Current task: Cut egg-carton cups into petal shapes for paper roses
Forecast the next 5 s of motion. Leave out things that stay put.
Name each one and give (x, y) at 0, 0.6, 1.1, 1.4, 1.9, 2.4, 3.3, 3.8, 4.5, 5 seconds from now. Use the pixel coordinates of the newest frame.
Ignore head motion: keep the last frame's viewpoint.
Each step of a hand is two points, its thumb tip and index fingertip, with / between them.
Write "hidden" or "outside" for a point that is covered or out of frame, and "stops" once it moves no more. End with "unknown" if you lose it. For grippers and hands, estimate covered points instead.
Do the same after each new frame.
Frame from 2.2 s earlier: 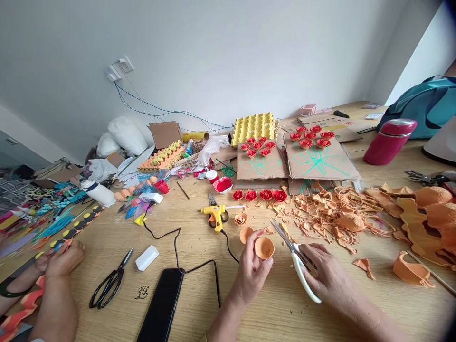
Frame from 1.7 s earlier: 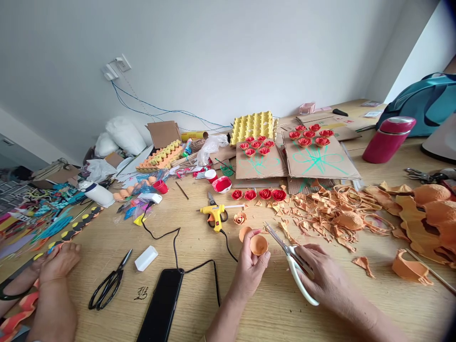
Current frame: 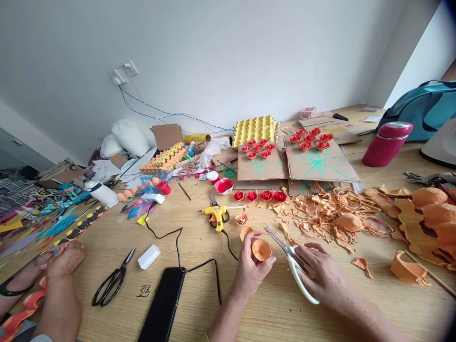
left hand: (274, 258)/(263, 237) (276, 259)/(266, 237) (277, 263)/(268, 238) (276, 264)/(268, 239) (275, 261)/(265, 239) (272, 257)/(264, 234) (277, 263)/(272, 241) (275, 263)/(269, 239) (276, 260)/(268, 240) (256, 249)/(265, 235)

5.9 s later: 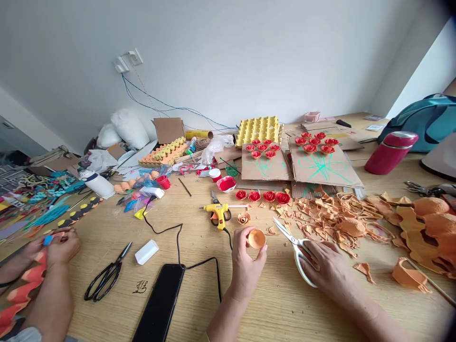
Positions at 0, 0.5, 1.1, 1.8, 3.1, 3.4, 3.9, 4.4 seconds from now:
white-handled scissors: (297, 244) (299, 236) (319, 236) (317, 284) (301, 258) (297, 253) (300, 253) (294, 258)
trimmed orange egg-carton cup: (256, 238) (263, 263) (260, 258) (246, 255) (243, 265) (243, 262) (244, 262) (252, 262)
left hand: (261, 247)/(256, 230) (265, 272)/(260, 253) (263, 266)/(261, 247) (249, 260)/(247, 246) (246, 270)/(244, 255) (248, 272)/(240, 250) (248, 273)/(241, 250) (257, 272)/(248, 256)
right hand: (298, 255)/(303, 258) (300, 246)/(304, 245) (315, 246)/(320, 253) (329, 299)/(337, 305) (305, 264)/(316, 274) (300, 263)/(311, 270) (302, 264)/(311, 270) (296, 274)/(305, 279)

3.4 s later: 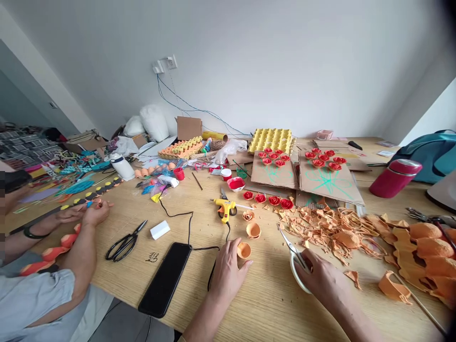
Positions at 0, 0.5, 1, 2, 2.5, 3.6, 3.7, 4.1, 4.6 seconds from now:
white-handled scissors: (294, 252) (296, 252) (291, 255) (286, 257) (286, 259) (285, 260) (285, 259) (288, 257) (291, 255)
trimmed orange egg-carton cup: (244, 251) (244, 251) (253, 250) (264, 247) (265, 246) (268, 252) (268, 252) (266, 248) (265, 247)
left hand: (247, 260)/(243, 240) (247, 262)/(244, 240) (256, 261)/(250, 245) (270, 257)/(265, 241) (272, 258)/(268, 237) (276, 263)/(271, 246) (276, 264)/(270, 246) (273, 258)/(269, 239) (273, 258)/(269, 238)
right hand: (295, 260)/(304, 268) (297, 261)/(305, 268) (290, 267)/(298, 275) (288, 270)/(293, 274) (287, 271)/(295, 278) (287, 272)/(297, 280) (287, 273)/(298, 281) (289, 268)/(298, 277) (290, 268)/(296, 275)

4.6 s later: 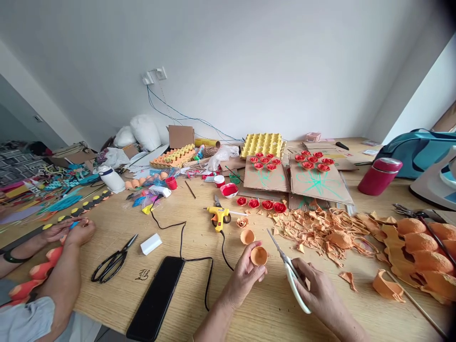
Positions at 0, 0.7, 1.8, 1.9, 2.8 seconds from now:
trimmed orange egg-carton cup: (259, 256) (257, 265) (257, 265) (256, 263) (228, 242)
left hand: (267, 266)/(263, 245) (268, 276)/(263, 258) (270, 276)/(259, 254) (268, 274)/(256, 253) (233, 248)/(228, 233)
right hand: (286, 275)/(292, 282) (287, 273)/(289, 281) (287, 271)/(287, 279) (293, 267)/(287, 274) unknown

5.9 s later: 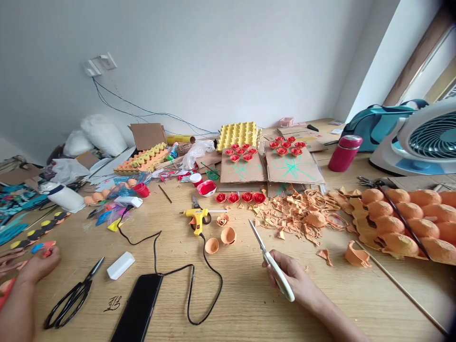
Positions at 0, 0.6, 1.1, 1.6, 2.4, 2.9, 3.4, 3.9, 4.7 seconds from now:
white-handled scissors: (266, 255) (267, 255) (272, 253) (267, 252) (266, 249) (280, 237) (277, 241) (276, 243) (278, 240)
rough orange egg-carton cup: (228, 236) (228, 236) (228, 236) (230, 236) (242, 241) (266, 258) (265, 261) stops
right hand: (264, 263)/(269, 274) (265, 268)/(270, 276) (269, 262)/(272, 271) (266, 265)/(270, 275) (267, 265)/(267, 269) (273, 257)/(270, 244) (270, 264)/(269, 253) (269, 265)/(268, 255) (273, 262)/(268, 251)

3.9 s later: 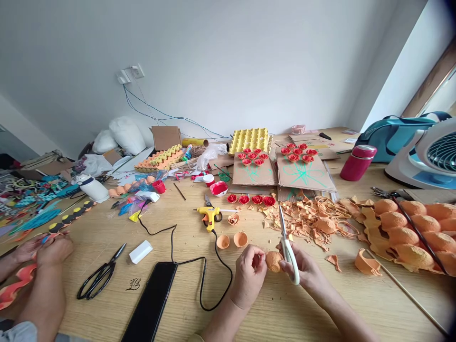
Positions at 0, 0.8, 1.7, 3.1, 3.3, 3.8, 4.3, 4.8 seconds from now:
left hand: (263, 259)/(265, 259) (261, 248)/(259, 251) (265, 260)/(268, 261) (266, 260)/(270, 260) (263, 261)/(268, 261) (267, 253)/(267, 257) (268, 254)/(268, 258) (267, 254)/(264, 260)

